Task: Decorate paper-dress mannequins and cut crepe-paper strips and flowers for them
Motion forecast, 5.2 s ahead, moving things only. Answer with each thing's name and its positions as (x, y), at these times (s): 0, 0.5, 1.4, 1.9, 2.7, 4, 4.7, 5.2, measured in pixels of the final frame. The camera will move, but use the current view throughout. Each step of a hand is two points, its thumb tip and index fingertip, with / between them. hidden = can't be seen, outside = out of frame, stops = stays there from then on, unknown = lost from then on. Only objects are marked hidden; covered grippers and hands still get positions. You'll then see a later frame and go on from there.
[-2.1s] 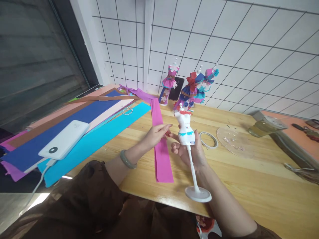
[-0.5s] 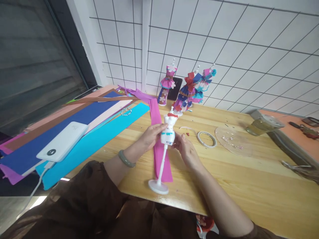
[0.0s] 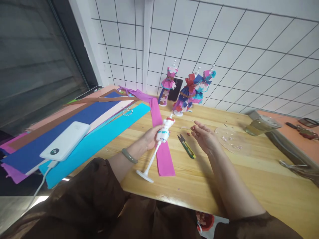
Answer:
small red paper scrap: (188, 134) (184, 132) (175, 127) (173, 130) (177, 131) (175, 133) (189, 130) hidden
right hand: (196, 128)/(197, 123) (191, 131)/(187, 126) (182, 130)/(181, 122) (176, 134)/(176, 125) (180, 132)/(179, 125) (176, 133)/(177, 131) (190, 130)/(189, 129) (187, 137)/(185, 137)

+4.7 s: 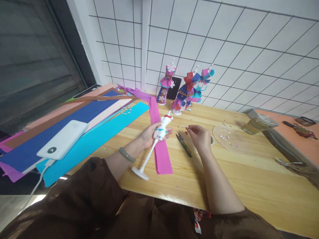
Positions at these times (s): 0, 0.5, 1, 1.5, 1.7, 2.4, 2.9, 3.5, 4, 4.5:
white miniature mannequin on stand: (158, 137) (158, 137) (159, 138) (168, 148) (174, 153) (161, 145) (154, 139) (156, 140) (158, 142) (159, 142)
black and yellow thread snips: (185, 146) (185, 146) (185, 146) (185, 146) (185, 146) (182, 143) (181, 131) (178, 130) stops
strip of tape with red crepe paper: (168, 117) (167, 117) (169, 117) (179, 126) (179, 128) (169, 122) (165, 119) (167, 119) stops
left hand: (162, 123)/(170, 123) (162, 123)/(169, 124) (162, 123)/(169, 126) (175, 135)/(179, 136) (169, 125)/(176, 136) (167, 127)/(172, 123) (159, 118)/(167, 122) (161, 119)/(168, 124) (163, 121)/(168, 122) (164, 121)/(168, 122)
right hand: (187, 129)/(187, 128) (185, 136)/(183, 136) (186, 125)/(185, 123) (184, 125)/(178, 129) (182, 126)/(176, 131) (181, 143)/(182, 142) (182, 129)/(176, 131) (174, 132)/(173, 122) stops

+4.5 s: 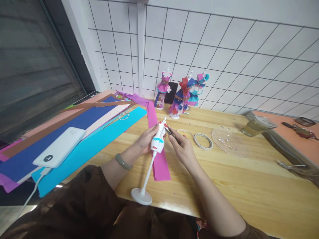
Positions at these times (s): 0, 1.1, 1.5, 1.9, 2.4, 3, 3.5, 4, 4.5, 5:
white miniature mannequin on stand: (157, 147) (161, 149) (162, 149) (163, 150) (163, 150) (164, 151) (160, 150) (158, 149) (158, 150) (153, 147)
black and yellow thread snips: (173, 135) (174, 136) (174, 136) (173, 136) (173, 135) (172, 135) (170, 133) (171, 133) (179, 132) (176, 147)
left hand: (160, 126)/(165, 126) (163, 128)/(166, 129) (165, 129)/(167, 128) (166, 130)/(167, 129) (166, 131)/(168, 130) (166, 131)/(168, 130) (165, 129)/(166, 132) (164, 129)/(166, 129) (164, 129)/(167, 132) (157, 126)/(165, 127)
right hand: (170, 136)/(168, 127) (170, 136)/(169, 127) (170, 137)/(170, 128) (168, 135)/(167, 128) (170, 136)/(169, 128) (170, 136)/(168, 128) (170, 137)/(171, 126) (170, 133)/(171, 129) (175, 132)/(177, 126) (176, 150)/(174, 147)

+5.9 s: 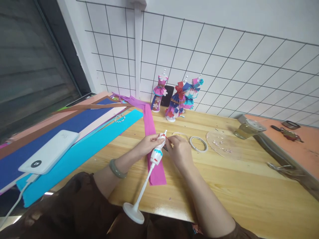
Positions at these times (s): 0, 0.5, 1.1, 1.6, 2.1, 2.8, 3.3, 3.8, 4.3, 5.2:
white miniature mannequin on stand: (156, 159) (156, 158) (158, 160) (156, 159) (159, 160) (159, 160) (160, 158) (153, 154) (154, 156) (149, 150)
strip of tape with red crepe paper: (165, 137) (166, 137) (166, 137) (165, 136) (167, 136) (167, 136) (170, 134) (166, 130) (170, 134) (169, 133)
left hand: (167, 140)/(167, 141) (166, 139)/(167, 140) (166, 139)/(166, 142) (164, 137)/(167, 139) (166, 139)/(168, 141) (166, 138)/(168, 134) (164, 136)/(168, 133) (158, 131)/(162, 128) (163, 135)/(164, 131) (161, 134)/(168, 136)
right hand: (167, 140)/(166, 143) (167, 139)/(163, 141) (168, 139)/(165, 142) (169, 138)/(163, 138) (170, 137)/(167, 141) (169, 137)/(166, 140) (174, 133)/(171, 137) (179, 131)/(175, 130) (171, 135)/(171, 136) (176, 132)/(175, 134)

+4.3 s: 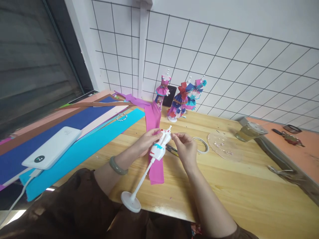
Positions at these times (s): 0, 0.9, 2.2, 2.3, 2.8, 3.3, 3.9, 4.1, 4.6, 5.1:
white miniature mannequin on stand: (156, 155) (151, 149) (151, 147) (148, 146) (144, 143) (140, 136) (149, 149) (146, 148) (136, 137) (147, 147)
strip of tape with red crepe paper: (172, 134) (172, 133) (170, 127) (172, 127) (169, 127) (162, 126) (173, 150) (171, 147) (175, 134) (171, 131)
left hand: (165, 134)/(167, 131) (163, 134)/(170, 136) (156, 126)/(164, 127) (154, 125)/(163, 126) (148, 123)/(158, 124) (143, 119)/(152, 118) (158, 130)/(165, 133) (155, 128)/(163, 131) (148, 128)/(156, 122) (157, 131)/(164, 138)
right hand: (173, 135)/(173, 136) (178, 132)/(177, 134) (183, 131)/(183, 133) (184, 131)/(185, 132) (179, 132)/(179, 133) (187, 131)/(187, 128) (171, 137)/(170, 139) (170, 139)/(169, 143) (181, 133)/(176, 131) (170, 136)/(174, 126)

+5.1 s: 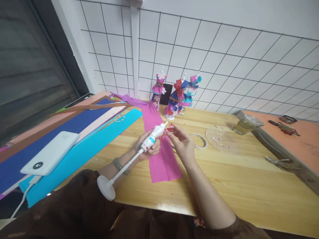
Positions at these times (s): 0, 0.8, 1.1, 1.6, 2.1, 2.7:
white miniature mannequin on stand: (146, 146) (147, 146) (145, 144) (145, 144) (146, 146) (142, 139)
strip of tape with red crepe paper: (168, 129) (169, 131) (168, 132) (169, 129) (169, 130) (181, 130)
left hand: (155, 130)/(162, 137) (155, 133)/(163, 136) (154, 132)/(154, 140) (155, 133)/(155, 140) (156, 133)/(162, 137) (146, 126)/(151, 130)
right hand: (168, 134)/(171, 124) (167, 133)/(170, 125) (166, 135)/(170, 126) (169, 133)/(174, 121) (168, 134)/(171, 122) (183, 126)/(184, 122)

